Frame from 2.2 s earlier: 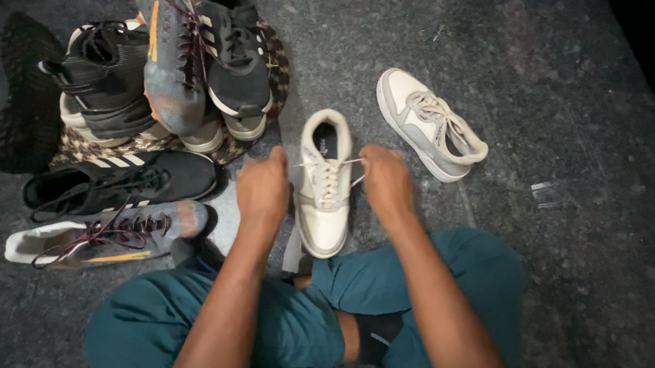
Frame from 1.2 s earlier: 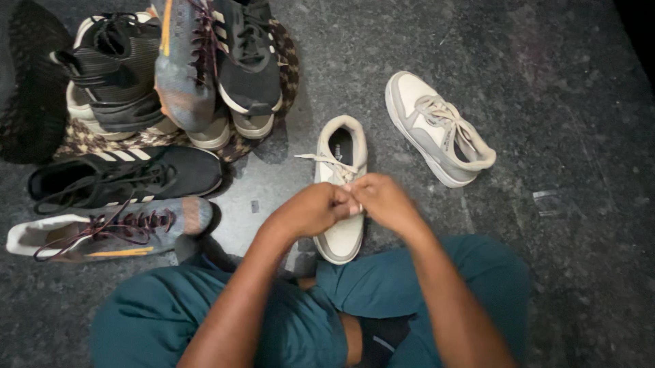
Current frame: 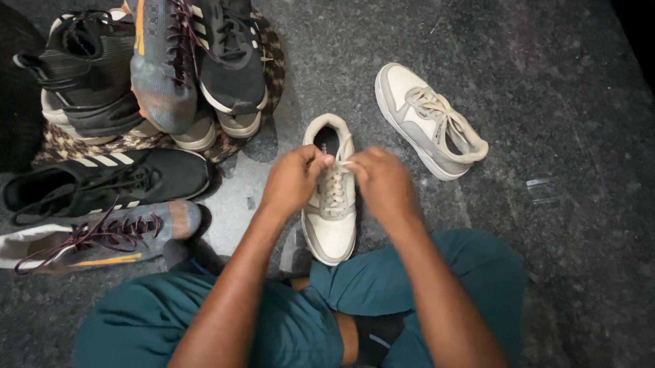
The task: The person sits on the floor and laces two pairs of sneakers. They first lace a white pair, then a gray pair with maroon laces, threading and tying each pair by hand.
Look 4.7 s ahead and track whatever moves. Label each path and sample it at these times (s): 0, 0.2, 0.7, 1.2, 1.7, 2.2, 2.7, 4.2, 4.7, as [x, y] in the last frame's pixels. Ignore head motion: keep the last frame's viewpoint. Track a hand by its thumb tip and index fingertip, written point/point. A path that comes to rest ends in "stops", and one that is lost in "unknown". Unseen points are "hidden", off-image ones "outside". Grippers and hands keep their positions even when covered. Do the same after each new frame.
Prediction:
left hand: [330, 158]/[323, 166] [334, 170]/[327, 174] [311, 188]/[297, 179] [319, 151]/[326, 160] [330, 166]/[339, 160] [332, 165]/[330, 166] [329, 183]/[328, 183] [304, 175]/[302, 168] [302, 163]/[307, 167]
right hand: [350, 167]/[351, 163] [365, 167]/[360, 172] [351, 186]/[356, 159] [363, 154]/[354, 162] [343, 162]/[336, 149] [339, 162]/[334, 161] [337, 161]/[329, 158] [343, 183]/[349, 172] [365, 180]/[362, 185]

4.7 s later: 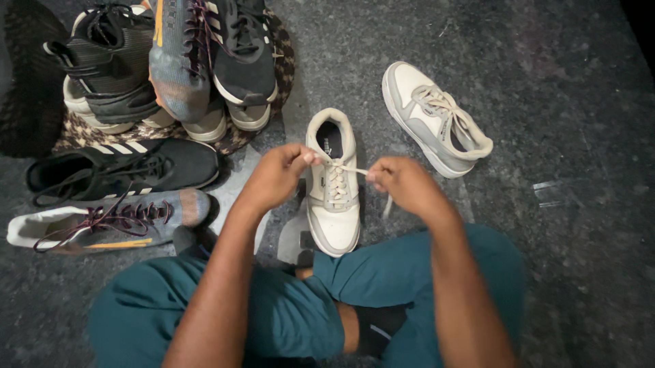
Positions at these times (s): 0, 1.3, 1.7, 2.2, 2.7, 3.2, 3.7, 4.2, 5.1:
white and gray sneaker: [334, 183] [334, 189] [335, 189] [333, 193] [333, 205] [333, 184] [333, 180] [334, 180] [332, 173]
left hand: [313, 155]/[318, 160] [336, 160]/[343, 156] [342, 173]/[345, 157] [338, 167]/[333, 170] [336, 184]/[337, 176] [337, 171]/[329, 165] [339, 158]/[328, 159] [337, 165]/[330, 162] [331, 153]/[330, 145]
right hand: [373, 175]/[370, 180] [347, 157]/[353, 147] [348, 165]/[344, 145] [346, 161]/[340, 160] [344, 166]/[338, 165] [344, 151]/[337, 153] [340, 157]/[332, 150] [346, 144]/[338, 153] [339, 167]/[343, 141]

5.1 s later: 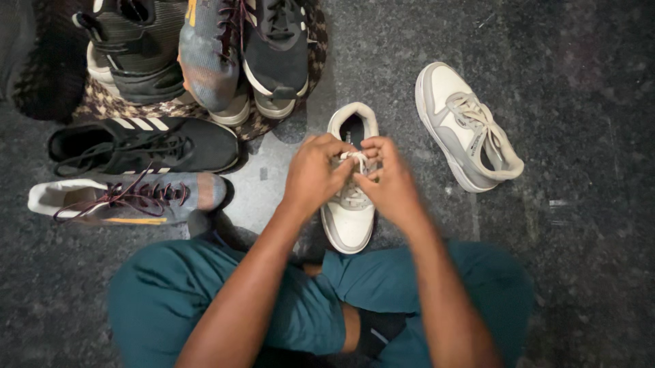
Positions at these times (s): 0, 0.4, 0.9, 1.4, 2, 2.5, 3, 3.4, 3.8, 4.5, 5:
white and gray sneaker: [350, 182] [349, 185] [351, 185] [351, 185] [362, 154] [374, 123] [328, 134] [332, 137] [333, 133] [363, 156] [368, 150]
white and gray sneaker: [467, 127] [467, 127] [467, 127] [467, 127] [467, 127] [454, 125] [415, 165] [418, 155] [412, 177] [409, 173] [415, 151]
left hand: [351, 161]/[352, 152] [358, 171]/[362, 172] [355, 154]/[359, 168] [338, 140]/[332, 130] [348, 156]/[328, 149] [358, 179]/[341, 140] [342, 177]/[300, 121] [335, 182]/[303, 120] [328, 172]/[305, 120] [344, 200]/[337, 140] [342, 186]/[335, 135]
right hand: [357, 174]/[365, 148] [368, 167]/[372, 151] [365, 167]/[371, 163] [382, 197]/[392, 187] [380, 189]/[396, 161] [441, 171]/[462, 157] [443, 203]/[441, 189] [459, 178]/[454, 162] [456, 164]/[447, 159] [393, 217]/[429, 176] [401, 197]/[436, 172]

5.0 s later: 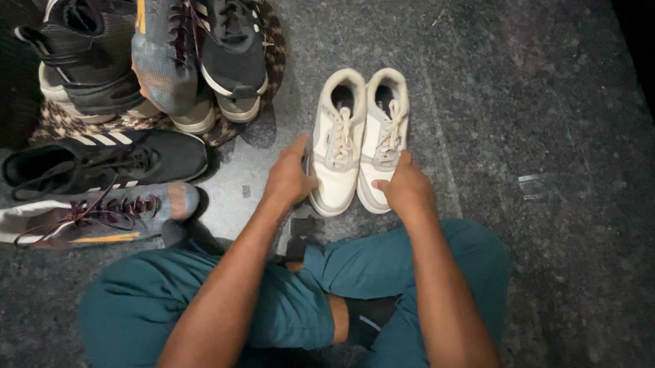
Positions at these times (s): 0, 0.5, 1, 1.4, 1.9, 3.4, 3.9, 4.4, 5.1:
white and gray sneaker: [338, 143] [349, 122] [361, 87] [369, 53] [373, 31] stops
white and gray sneaker: [384, 140] [397, 123] [409, 96] [416, 62] [421, 44] stops
gray sneaker with maroon laces: [165, 48] [165, 48] [165, 48] [165, 48] [165, 48] [335, 145] [343, 150] [342, 149] [336, 150]
gray sneaker with maroon laces: [99, 216] [99, 216] [99, 216] [99, 216] [99, 216] [103, 223] [43, 192] [291, 183] [289, 154]
left hand: [317, 180]/[304, 132] [322, 160]/[321, 155] [314, 219]/[310, 192] [311, 236]/[301, 213] [333, 219]/[322, 206] [98, 204]/[55, 190] [107, 209]/[69, 204] [307, 172]/[285, 156] [318, 170]/[309, 147]
right hand: [375, 184]/[405, 156] [331, 199]/[362, 152] [353, 158]/[365, 123] [360, 120]/[373, 87] [283, 93]/[290, 94] [333, 202]/[349, 194] [336, 199]/[366, 169] [345, 206]/[365, 177] [342, 160]/[351, 155]

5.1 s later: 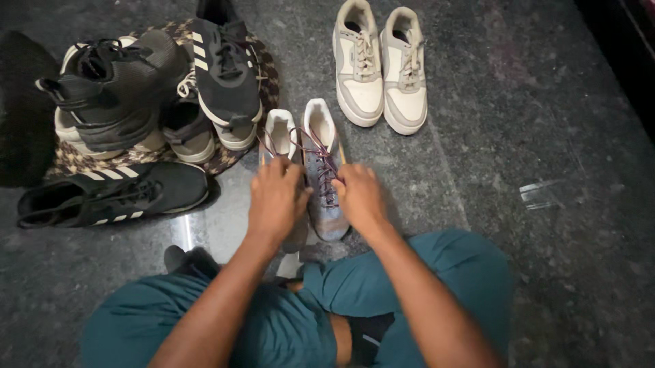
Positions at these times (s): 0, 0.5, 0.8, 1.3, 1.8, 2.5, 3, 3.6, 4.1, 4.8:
gray sneaker with maroon laces: [324, 172] [325, 189] [321, 188] [320, 187] [323, 190] [321, 191] [320, 195] stops
left hand: [309, 192]/[299, 171] [320, 215]/[303, 187] [322, 214]/[300, 188] [312, 205]/[302, 168] [326, 204]/[307, 172] [317, 191]/[316, 180] [300, 166]/[295, 163] [306, 181]/[318, 157] [279, 182]/[279, 173] [267, 166]/[263, 163]
right hand: [333, 181]/[341, 176] [336, 179]/[343, 180] [321, 191]/[334, 191] [313, 208]/[316, 221] [361, 201]/[352, 204] [322, 188]/[328, 184] [465, 134]/[451, 157] [328, 186]/[331, 163] [316, 198]/[316, 182] [314, 199]/[314, 172]

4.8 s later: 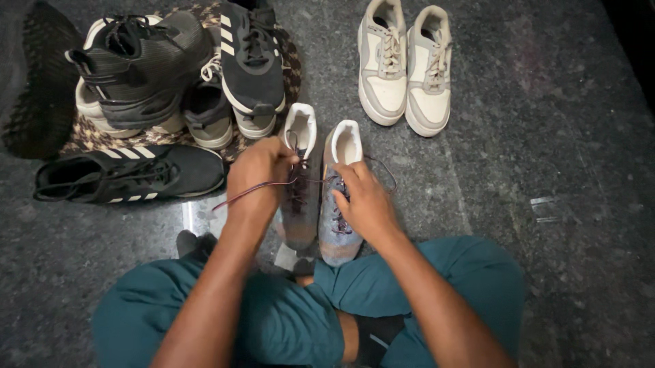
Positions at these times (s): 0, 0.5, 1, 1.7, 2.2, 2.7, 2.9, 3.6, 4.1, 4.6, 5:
gray sneaker with maroon laces: [298, 178] [295, 184] [290, 191] stops
left hand: [291, 158]/[286, 154] [243, 140]/[234, 138] [291, 185]/[281, 167] [178, 141]/[225, 181] [330, 199]/[328, 182] [263, 150]/[236, 125] [330, 187]/[325, 162] [323, 184]/[340, 161] [342, 178]/[340, 171] [358, 182]/[347, 171] [346, 180]/[341, 173]
right hand: [334, 195]/[337, 167] [332, 194]/[334, 166] [333, 193]/[334, 169] [336, 196]/[341, 188] [418, 155]/[405, 161] [353, 194]/[356, 178] [358, 195]/[366, 172] [346, 189]/[349, 173] [347, 188]/[366, 178] stops

